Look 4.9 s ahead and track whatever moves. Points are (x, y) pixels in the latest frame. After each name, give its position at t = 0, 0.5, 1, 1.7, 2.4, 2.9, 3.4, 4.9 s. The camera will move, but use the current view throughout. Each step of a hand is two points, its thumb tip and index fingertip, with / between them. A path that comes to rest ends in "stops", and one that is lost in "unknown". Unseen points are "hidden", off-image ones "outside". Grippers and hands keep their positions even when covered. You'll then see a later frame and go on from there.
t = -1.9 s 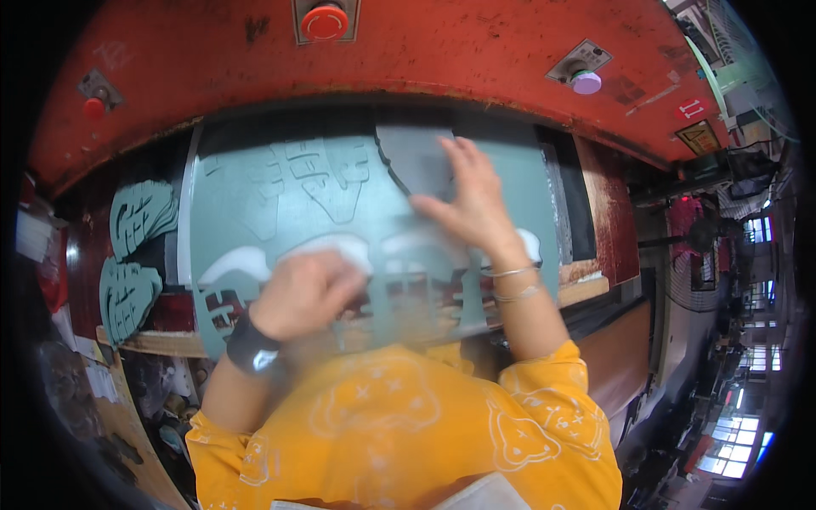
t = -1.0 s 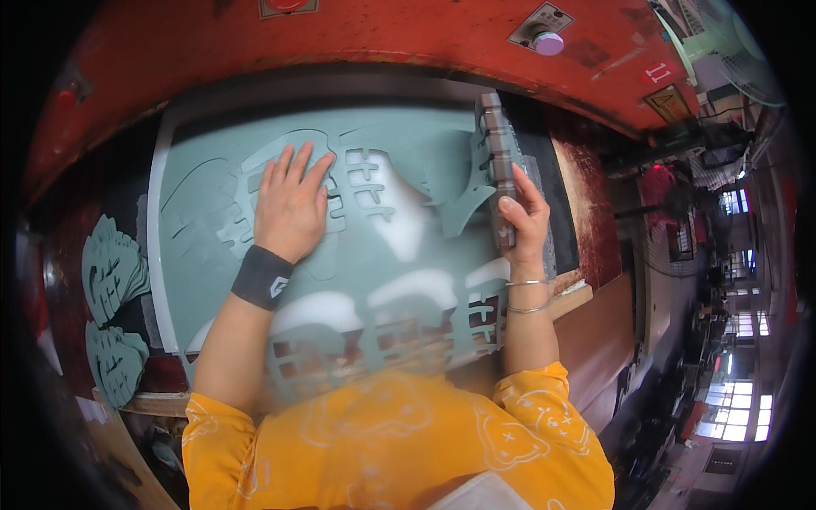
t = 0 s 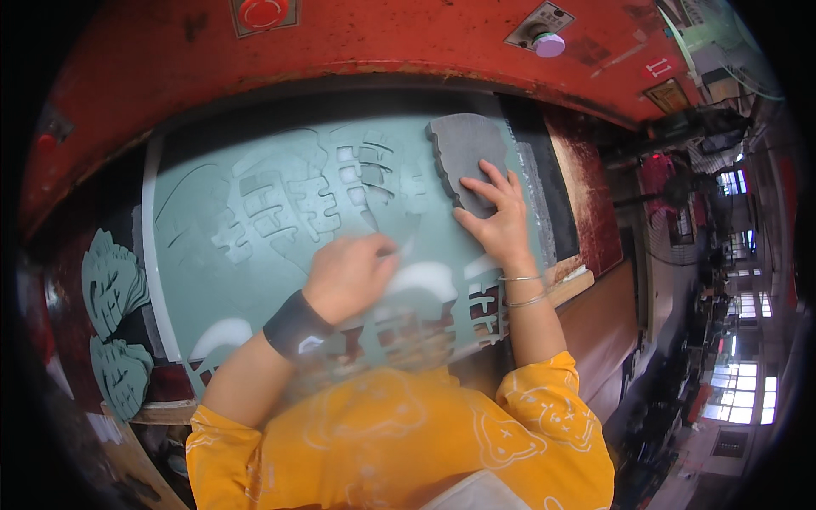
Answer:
grey metal cutting die: (468, 159) (476, 188) hidden hidden (473, 255) (538, 256) (553, 280) (556, 299)
green sheet with cut-out holes: (347, 236) (347, 236) (347, 236) (347, 236) (347, 236) (347, 236) (346, 292) (397, 358)
left hand: (388, 258)/(388, 245) (314, 364)/(313, 366) (294, 349)/(289, 351) (305, 344)/(294, 352) (446, 310)/(428, 260) (428, 299)/(415, 251) (218, 435)/(200, 421) (487, 369)/(501, 359)
right hand: (464, 211)/(469, 181) (564, 154)/(597, 141) (570, 196)/(606, 186) (517, 286)/(522, 272) (450, 292)/(469, 254) (549, 270)/(544, 239) (547, 302)/(557, 275) (525, 326)/(524, 316)

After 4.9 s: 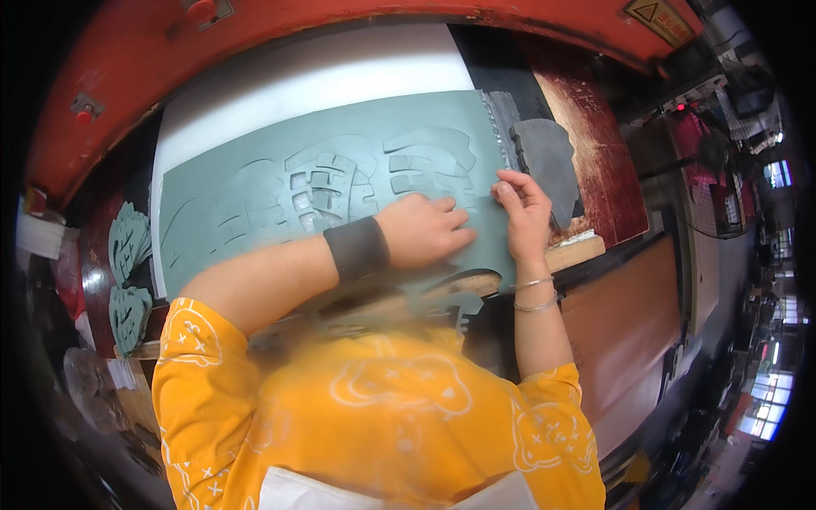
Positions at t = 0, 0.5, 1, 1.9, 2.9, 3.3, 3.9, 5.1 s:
green sheet with cut-out holes: (338, 210) (357, 221) (357, 221) (320, 238) (292, 248) (305, 241) (306, 244) (250, 261)
bunch of green cut shoe pieces: (427, 172) (430, 157) (293, 24) (310, 95) (284, 101) (178, 77) (244, 225) (206, 155)
left hand: (445, 236)/(466, 224) (419, 116)/(444, 113) outside (288, 67)/(308, 56) (250, 33)/(276, 25) (134, 11)/outside (286, 297)/(296, 276) (178, 125)/(197, 105)
right hand: (498, 185)/(496, 174) (426, 156)/(463, 128) (476, 175)/(473, 165) (456, 181)/(461, 157) (355, 154)/(378, 163) (403, 186)/(421, 196) (404, 180)/(420, 190) (226, 201)/(219, 191)

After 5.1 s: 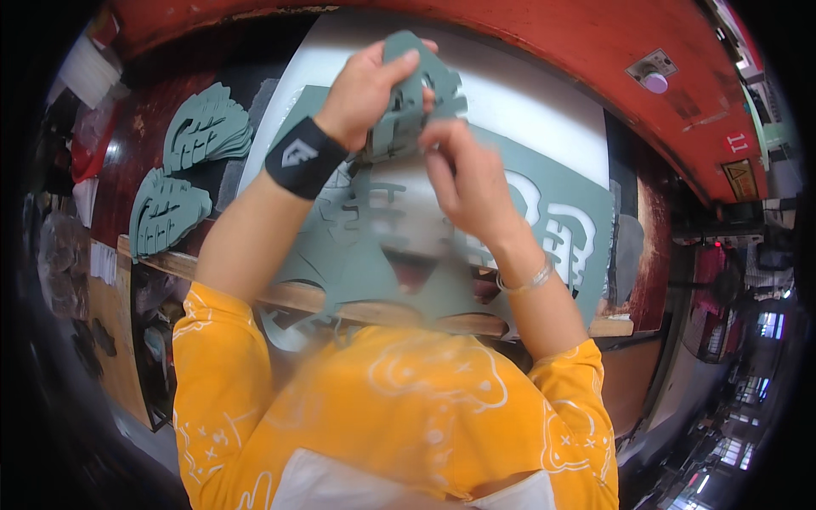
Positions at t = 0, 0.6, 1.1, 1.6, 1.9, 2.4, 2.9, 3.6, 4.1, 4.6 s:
green sheet with cut-out holes: (427, 236) (415, 232) (415, 224) (407, 228) (399, 230) (399, 230) (399, 230) (390, 215) stops
bunch of green cut shoe pieces: (411, 99) (373, 44) (243, 121) (118, 132) (287, 195) (289, 208) (275, 158) (230, 71) (153, 27) (214, 67)
left hand: (406, 50)/(425, 46) outside (175, 124)/(182, 103) (105, 129)/(100, 104) (295, 240)/(328, 232) (313, 282)/(338, 263) (230, 118)/(260, 109) (170, 14)/(193, 11) unknown
right hand: (426, 163)/(428, 149) (440, 219)/(436, 203) (420, 147)/(411, 125) (424, 146)/(411, 125) (427, 149)/(417, 124) (428, 150)/(420, 126) (350, 151)/(340, 125) (317, 270)/(311, 266) (313, 161)/(315, 114) (277, 168)/(247, 125)

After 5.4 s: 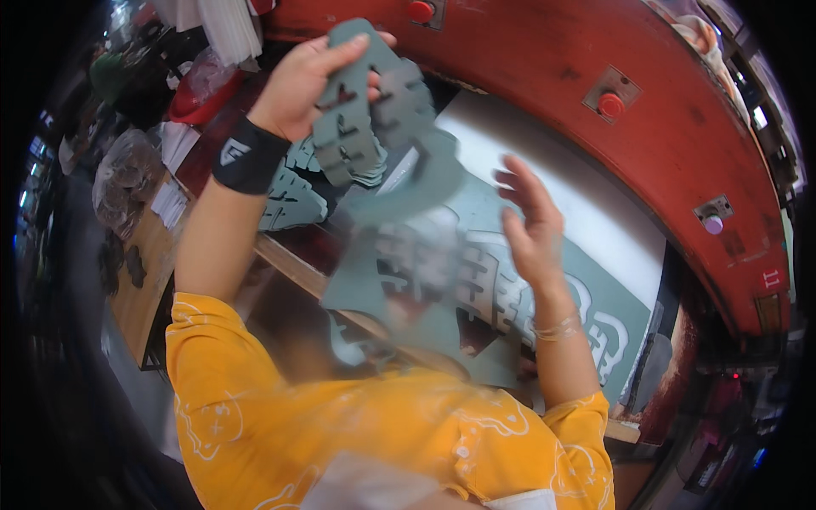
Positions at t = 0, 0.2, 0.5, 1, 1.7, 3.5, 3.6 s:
green sheet with cut-out holes: (478, 287) (478, 287) (478, 287) (513, 304) (501, 457) (334, 506) (334, 506)
bunch of green cut shoe pieces: (380, 121) (303, 66) (350, 88) (386, 115) hidden hidden hidden
left hand: (365, 38)/(389, 44) (308, 22)/(319, 18) (399, 98)/(396, 85) (353, 248)/(344, 214) (515, 224)/(523, 219) (377, 490)/(379, 486) (359, 485)/(357, 481)
right hand: (505, 203)/(507, 164) (561, 234)/(560, 214) (592, 287)/(591, 273) (606, 396)/(629, 383) outside (202, 404)/(207, 402) (204, 401)/(209, 399)

